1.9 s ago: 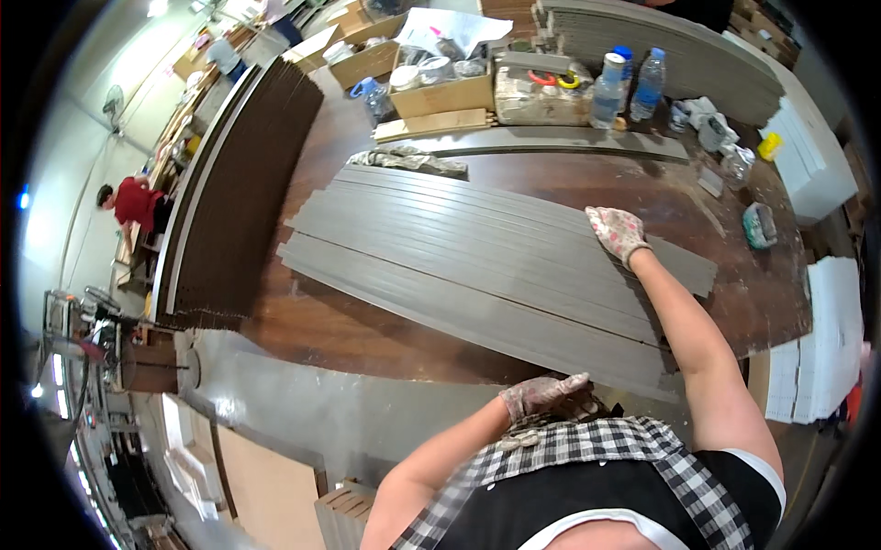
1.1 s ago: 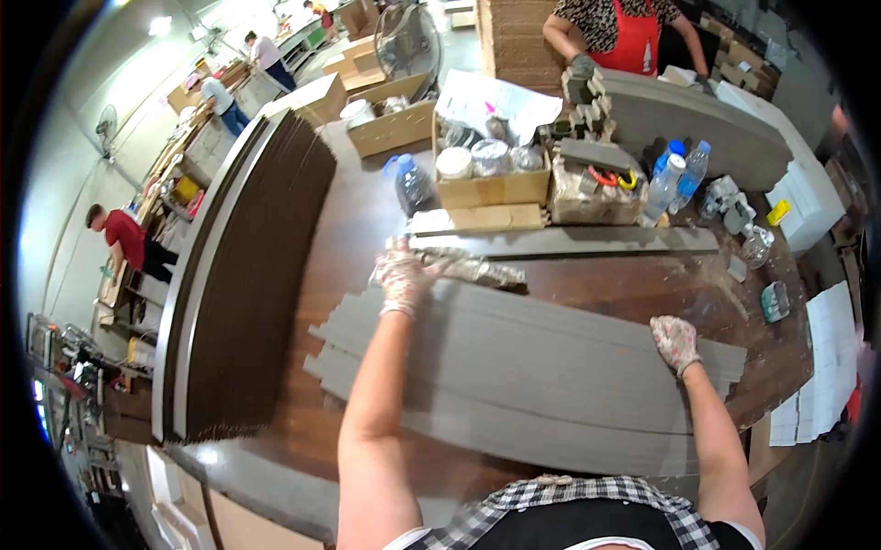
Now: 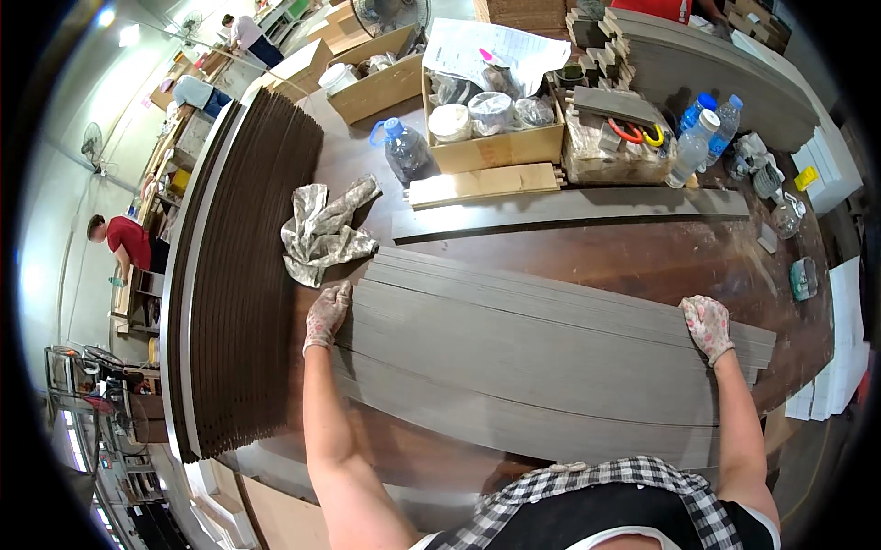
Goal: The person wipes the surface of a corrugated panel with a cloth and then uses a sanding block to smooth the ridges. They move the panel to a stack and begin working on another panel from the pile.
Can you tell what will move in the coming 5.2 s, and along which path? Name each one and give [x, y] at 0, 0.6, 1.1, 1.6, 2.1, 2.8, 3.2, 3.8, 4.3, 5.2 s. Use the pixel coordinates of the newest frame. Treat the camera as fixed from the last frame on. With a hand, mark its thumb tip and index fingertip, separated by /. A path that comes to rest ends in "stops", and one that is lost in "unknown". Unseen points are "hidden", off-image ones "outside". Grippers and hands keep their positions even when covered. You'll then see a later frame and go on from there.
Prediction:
bunch of long grey slats: [537, 357] [559, 379] [570, 372] [569, 339] [564, 342] [557, 340] [546, 341] [562, 328] stops
left hand: [346, 282]/[341, 286] [376, 251]/[373, 245] [373, 255]/[364, 249] [372, 232]/[363, 225] [310, 314]/[322, 304] [345, 313]/[337, 306] [302, 343]/[306, 340] [316, 355]/[328, 350] [325, 349]/[325, 335] [340, 373]/[336, 361]
right hand: [686, 306]/[685, 309] [787, 361]/[791, 348] [759, 305]/[769, 288] [751, 232]/[754, 224] [761, 393]/[765, 379] [751, 287]/[759, 273] [785, 349]/[778, 342] [754, 355]/[759, 339] [778, 364]/[773, 358] [770, 352]/[768, 344]

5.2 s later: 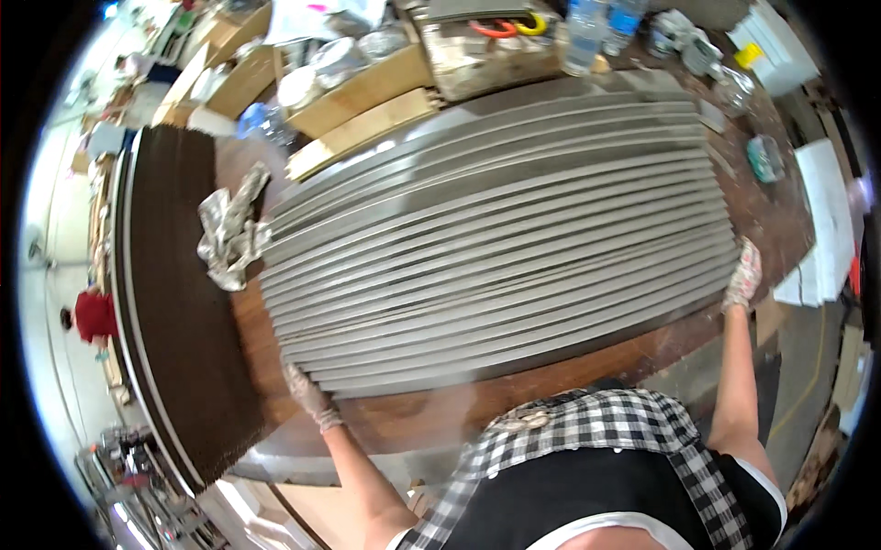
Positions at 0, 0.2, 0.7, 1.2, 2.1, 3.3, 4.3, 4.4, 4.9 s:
bunch of long grey slats: [496, 254] [489, 246] [506, 249] [517, 257] [511, 276] [473, 287] [509, 265] [520, 261] [548, 248]
left hand: [290, 366]/[287, 355] [300, 374]/[293, 363] [244, 302]/[255, 277] [266, 321]/[276, 300] [447, 385]/[418, 342] [482, 407]/[482, 384] [517, 407]/[488, 356] [515, 411]/[482, 360] [507, 406]/[471, 361]
right hand: [747, 245]/[743, 236] [751, 238]/[747, 229] [744, 182]/[739, 172] [719, 144]/[721, 130] [582, 235]/[579, 172] unknown

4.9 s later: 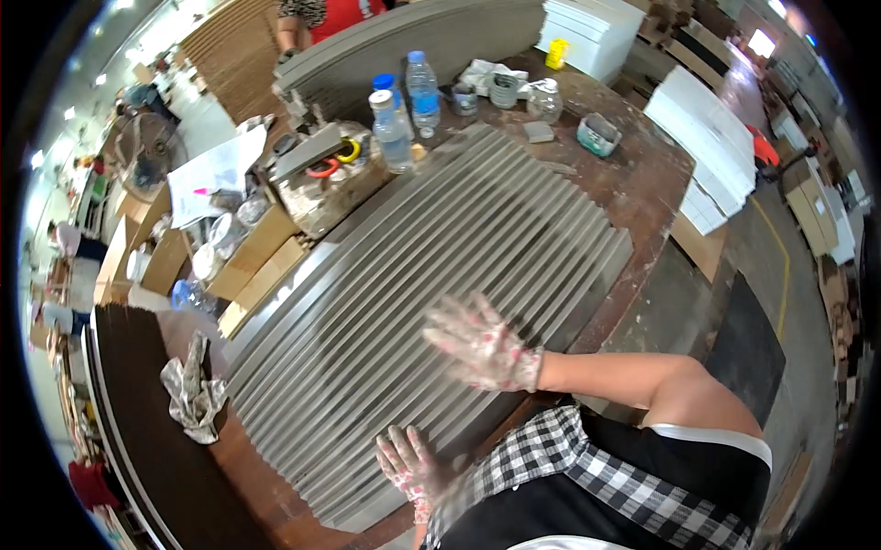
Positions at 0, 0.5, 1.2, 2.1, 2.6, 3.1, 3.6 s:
stained cloth rag: [193, 393] [193, 393] [193, 393] [206, 417] [440, 493] [458, 484] [453, 484]
bunch of long grey slats: [420, 316] [427, 309] [410, 346] [429, 332] stops
left hand: [464, 453]/[408, 426] [439, 449]/[406, 431] [452, 462]/[415, 436] [200, 426]/[185, 415] [470, 481]/[463, 473] [468, 472]/[473, 466] [473, 458]/[468, 466]
right hand: [451, 355]/[434, 319] [617, 229]/[617, 220] [471, 458]/[422, 420] [492, 444]/[435, 422] [451, 440]/[409, 410] [376, 296]/[364, 254] [395, 333]/[374, 288]

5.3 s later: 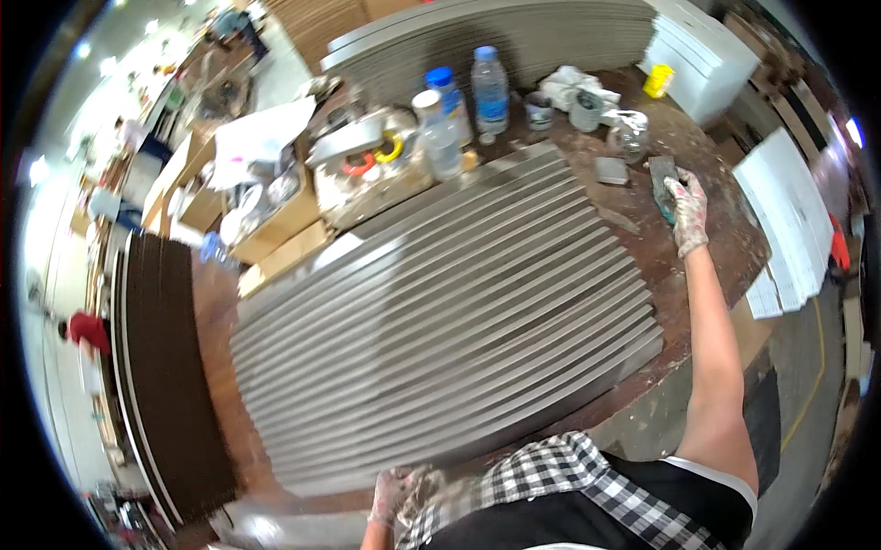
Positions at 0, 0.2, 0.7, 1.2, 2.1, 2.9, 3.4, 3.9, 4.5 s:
grey sanding block: [662, 175] [549, 228] [300, 312] [243, 316] [259, 303] [364, 225] [452, 177] [561, 129] [502, 163]
left hand: [421, 471]/[420, 473] [426, 469]/[428, 472] [400, 482]/[402, 475] [421, 489]/[430, 487] unknown
right hand: [667, 180]/[667, 168] [571, 218]/[548, 207] [347, 271]/[333, 263] [270, 315]/[254, 301] [281, 306]/[267, 293] [402, 230]/[389, 217] [476, 192]/[466, 176] [569, 146]/[562, 130] [525, 180]/[513, 160]

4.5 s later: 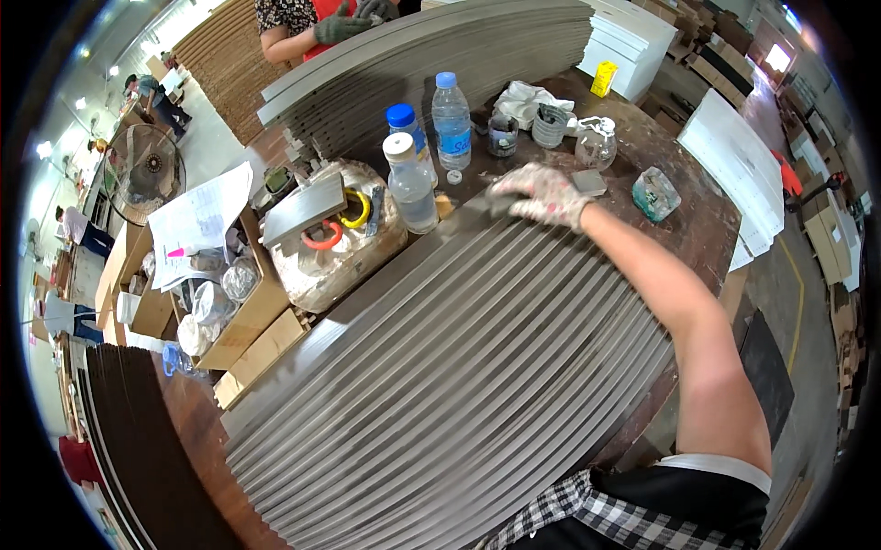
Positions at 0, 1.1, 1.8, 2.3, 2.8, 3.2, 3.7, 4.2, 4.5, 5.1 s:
grey sanding block: [498, 202] [397, 295] [239, 444] [481, 219] [260, 434] [261, 431] [525, 190] [469, 265] [300, 417] [304, 418]
right hand: [510, 213]/[492, 193] [420, 299]/[396, 283] [249, 441]/[236, 438] [499, 233]/[482, 210] [274, 440]/[256, 430] [275, 435]/[258, 429] [542, 198]/[529, 179] [486, 276]/[477, 256] [313, 424]/[297, 414] [323, 419]/[302, 414]

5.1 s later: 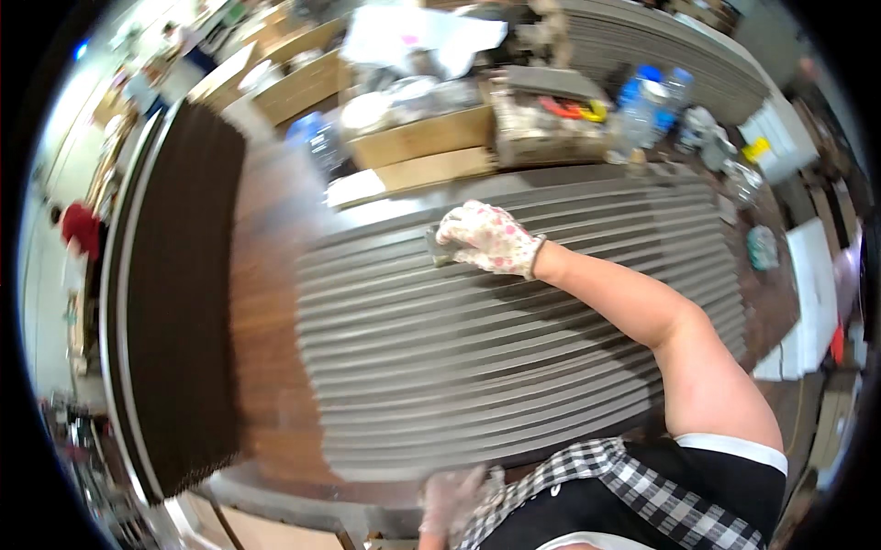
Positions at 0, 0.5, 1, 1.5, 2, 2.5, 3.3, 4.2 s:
stained cloth rag: [475, 489] [440, 480] [464, 487] [478, 493] [477, 483] [472, 489] [480, 485] [635, 392]
grey sanding block: [440, 246] [714, 198] [515, 236] [304, 290] [671, 201] [664, 208] [656, 199] [708, 248]
left hand: [485, 486]/[475, 470] [427, 475]/[425, 455] [452, 472]/[449, 457] [490, 472]/[486, 477] [461, 468]/[459, 460] [455, 463]/[451, 464] [469, 473]/[462, 454] [620, 403]/[623, 394]
right hand: [458, 257]/[445, 240] [713, 211]/[715, 195] [524, 256]/[520, 236] [315, 299]/[308, 283] [673, 213]/[678, 200] [660, 213]/[670, 201] [660, 213]/[661, 202] [724, 245]/[713, 238]

